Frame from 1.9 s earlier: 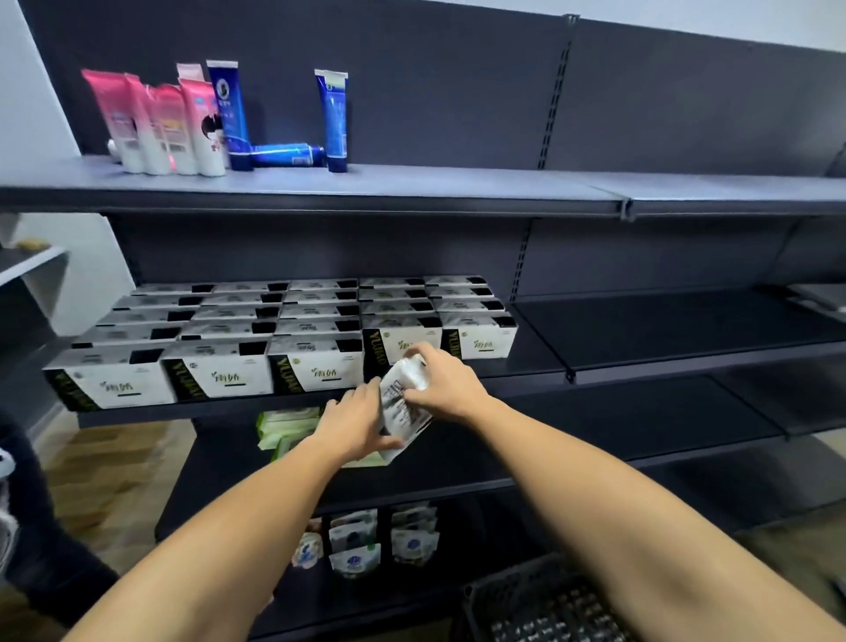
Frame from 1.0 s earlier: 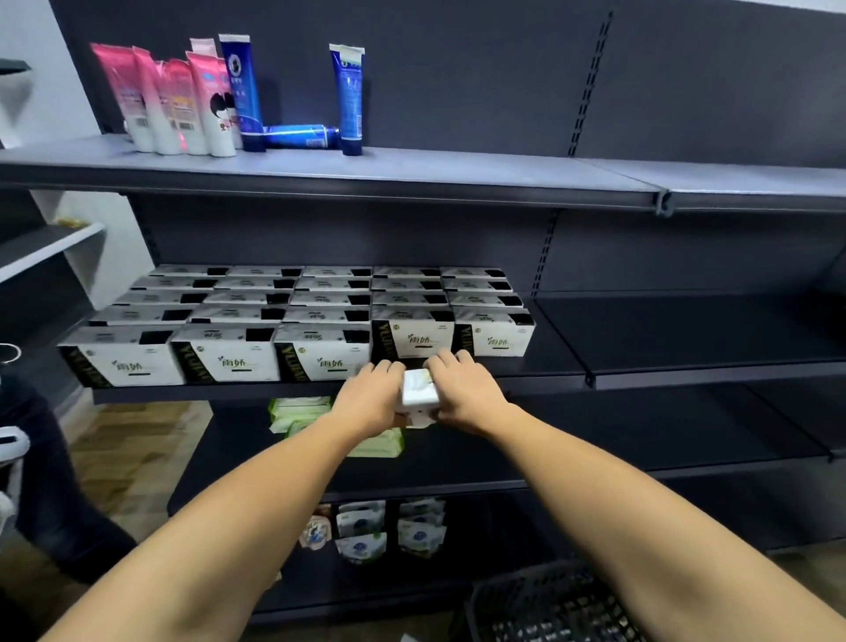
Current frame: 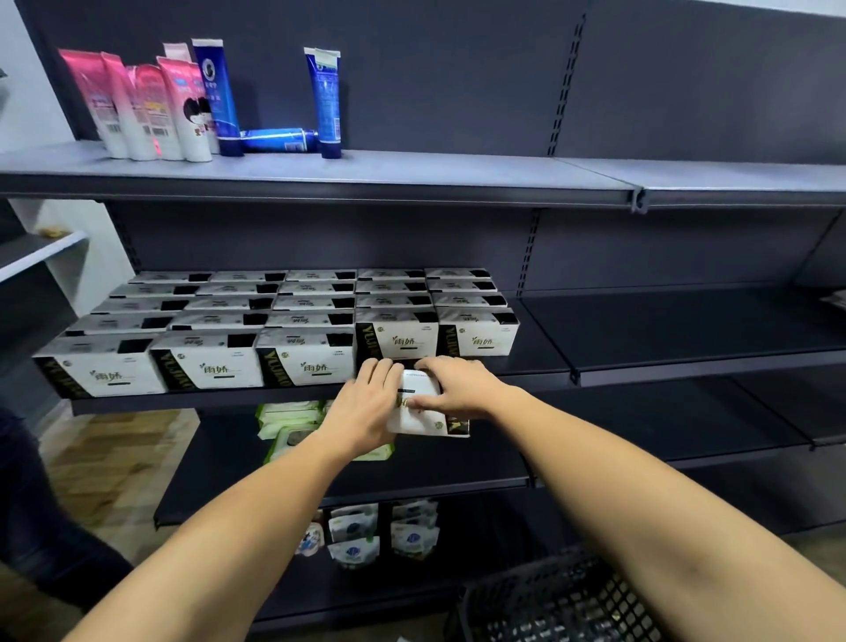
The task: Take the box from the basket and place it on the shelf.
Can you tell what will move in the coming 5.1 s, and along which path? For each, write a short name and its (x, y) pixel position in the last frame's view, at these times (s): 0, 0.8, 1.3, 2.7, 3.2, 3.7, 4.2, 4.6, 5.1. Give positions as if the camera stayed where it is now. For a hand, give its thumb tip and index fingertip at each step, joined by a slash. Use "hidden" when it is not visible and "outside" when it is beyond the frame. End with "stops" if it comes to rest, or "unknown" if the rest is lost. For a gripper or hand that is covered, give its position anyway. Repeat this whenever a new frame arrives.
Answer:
white and black box: (426, 408) (413, 370) (402, 376) (394, 351) (390, 351) (400, 353) stops
left hand: (391, 435)/(396, 371) (407, 400)/(390, 364) (402, 390)/(381, 338) (354, 380)/(332, 324) (350, 400)/(333, 341) (341, 442)/(332, 394) (354, 552)/(348, 499) (360, 619)/(359, 561) (354, 632)/(356, 584)
right hand: (405, 405)/(416, 367) (424, 380)/(463, 313) (422, 391)/(421, 355) (407, 379)/(398, 348) (401, 361)/(392, 329) (375, 412)/(381, 367) (392, 546)/(411, 491) (410, 625)/(431, 564) outside/(415, 601)

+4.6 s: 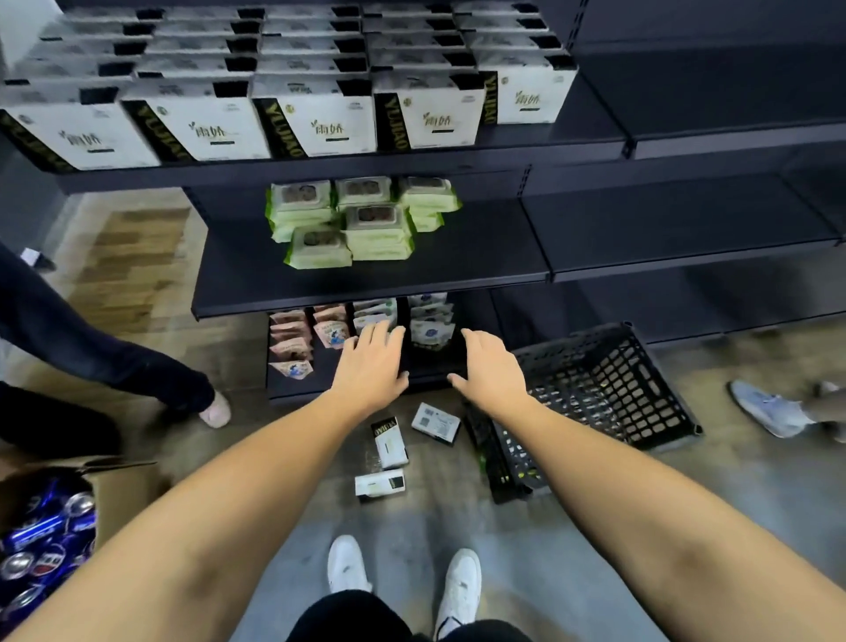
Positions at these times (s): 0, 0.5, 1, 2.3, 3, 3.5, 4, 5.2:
white and black box: (436, 422) (436, 422) (428, 416) (418, 401) (446, 288) (503, 224) (569, 161) (564, 86)
left hand: (406, 368)/(399, 326) (394, 388)/(392, 355) (415, 427)/(412, 403) (389, 414)/(393, 383) (392, 304)/(406, 259) (432, 254)/(447, 201) (499, 206)/(511, 144) (558, 124)/(549, 79)
right hand: (450, 372)/(466, 328) (428, 402)/(444, 366) (424, 431)/(438, 409) (426, 422)/(435, 393) (464, 327)/(476, 276) (521, 272)/(536, 209) (591, 205)/(596, 140) (586, 132)/(574, 62)

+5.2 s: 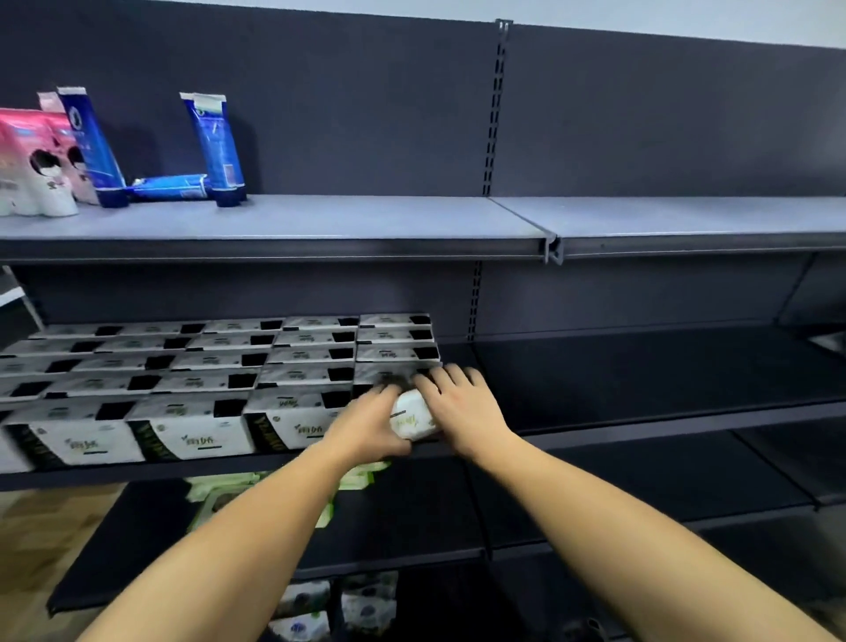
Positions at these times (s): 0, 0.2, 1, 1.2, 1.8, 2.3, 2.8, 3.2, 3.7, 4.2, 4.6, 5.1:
white and black box: (412, 414) (417, 408) (411, 399) (414, 381) (416, 384) (402, 414) stops
left hand: (409, 448)/(404, 405) (406, 441)/(402, 379) (409, 422)/(391, 359) (410, 386)/(365, 340) (414, 404)/(403, 347) (370, 433)/(348, 370) (347, 437)/(323, 370) (346, 443)/(325, 375) (339, 493)/(340, 430) (318, 619)/(323, 554) outside outside
right hand: (447, 448)/(427, 389) (441, 428)/(435, 381) (421, 416)/(427, 373) (408, 387)/(441, 377) (432, 423)/(417, 368) (406, 427)/(400, 388) (404, 457)/(389, 407) (406, 453)/(388, 403) (392, 474)/(401, 408) (361, 609)/(379, 533) outside/(288, 634) outside

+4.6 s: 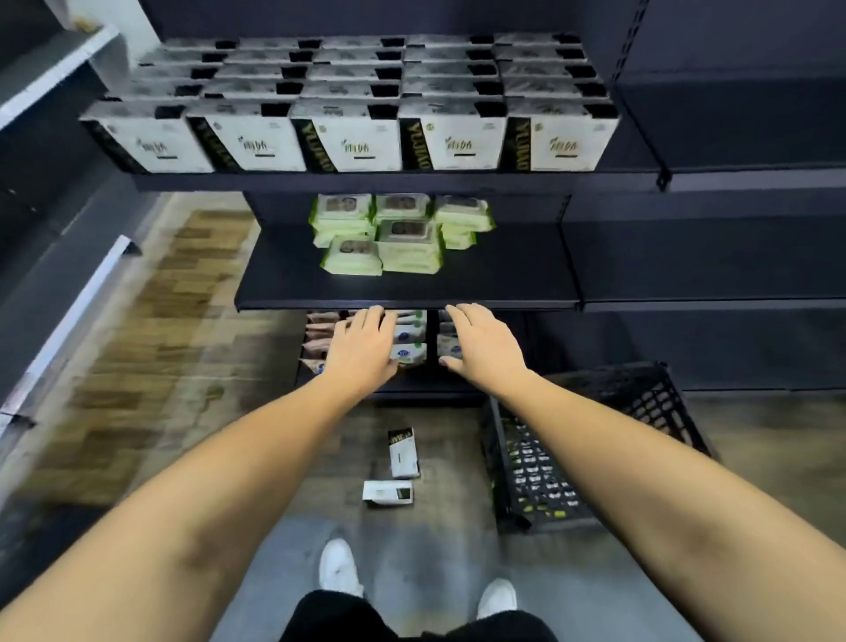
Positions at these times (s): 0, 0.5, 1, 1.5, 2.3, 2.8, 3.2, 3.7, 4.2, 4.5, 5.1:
white and black box: (387, 492) (387, 492) (387, 492) (387, 492) (377, 481) (337, 424) (288, 357) (202, 273) (152, 213) (137, 100) (134, 33)
left hand: (396, 360)/(390, 317) (297, 387)/(298, 346) (314, 449)/(312, 414) (347, 498)/(347, 466) (345, 494)/(347, 471) (294, 440)/(303, 407) (231, 382)/(242, 341) (147, 294)/(159, 238) (104, 244)/(105, 184) (91, 143)/(80, 85) (111, 68)/outside
right hand: (440, 357)/(452, 303) (346, 407)/(368, 357) (362, 458)/(376, 410) (378, 502)/(388, 465) (389, 493)/(394, 474) (357, 441)/(363, 413) (317, 378)/(323, 346) (237, 300)/(242, 266) (183, 243)/(193, 194) (172, 130)/(178, 72) (165, 57)/(180, 19)

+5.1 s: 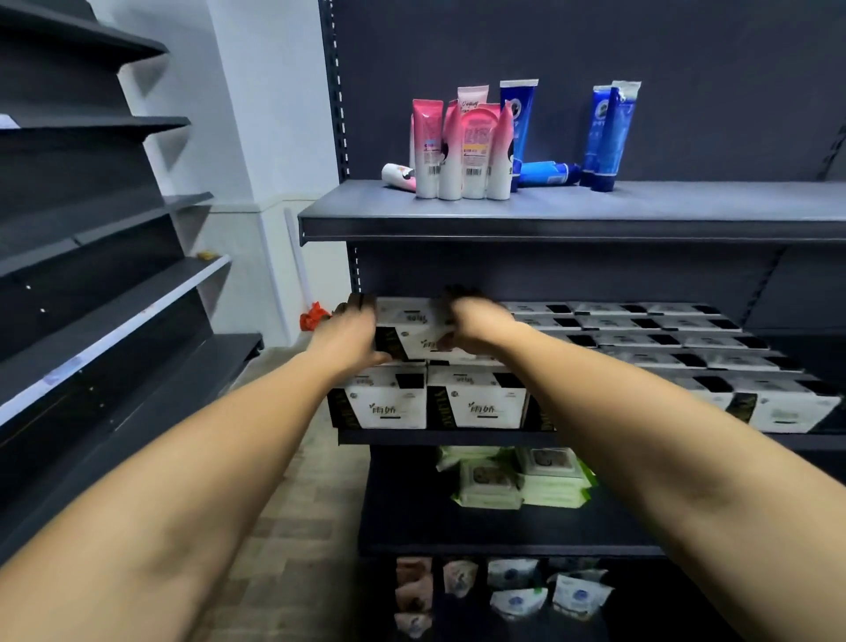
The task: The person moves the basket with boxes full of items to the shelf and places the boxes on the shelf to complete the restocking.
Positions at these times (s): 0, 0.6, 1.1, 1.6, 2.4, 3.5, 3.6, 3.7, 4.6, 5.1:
white and black box: (415, 330) (428, 317) (390, 311) (379, 305) (379, 287) (387, 289) stops
left hand: (390, 356)/(370, 299) (406, 319)/(401, 281) (365, 335)/(344, 303) (341, 319)/(334, 304) (345, 318)/(341, 305) (407, 329)/(407, 308) (434, 337)/(434, 313) (458, 347)/(458, 322) (566, 579)/(560, 529) outside/(534, 640)
right hand: (438, 348)/(446, 317) (425, 322)/(420, 276) (400, 319)/(392, 286) (394, 314)/(382, 278) (390, 291)/(377, 261) (426, 319)/(440, 286) (452, 328)/(467, 295) (477, 340)/(495, 309) (619, 566)/(638, 522) outside

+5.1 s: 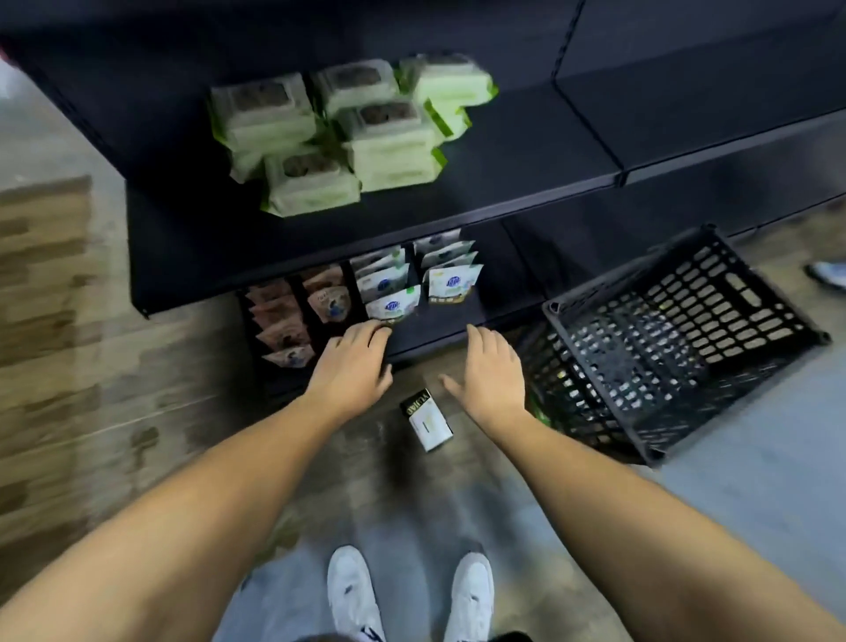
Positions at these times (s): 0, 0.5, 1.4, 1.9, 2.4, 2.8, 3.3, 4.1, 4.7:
white and black box: (426, 420) (421, 417) (423, 390) (436, 320) (471, 189) outside outside outside outside
left hand: (390, 361)/(385, 323) (400, 418)/(396, 396) (390, 420)/(388, 384) (369, 362)/(372, 301) (369, 209)/(369, 116) outside unknown
right hand: (440, 374)/(473, 324) (419, 423)/(442, 396) (428, 424)/(447, 384) (450, 378)/(476, 297) (499, 262)/(551, 97) outside unknown

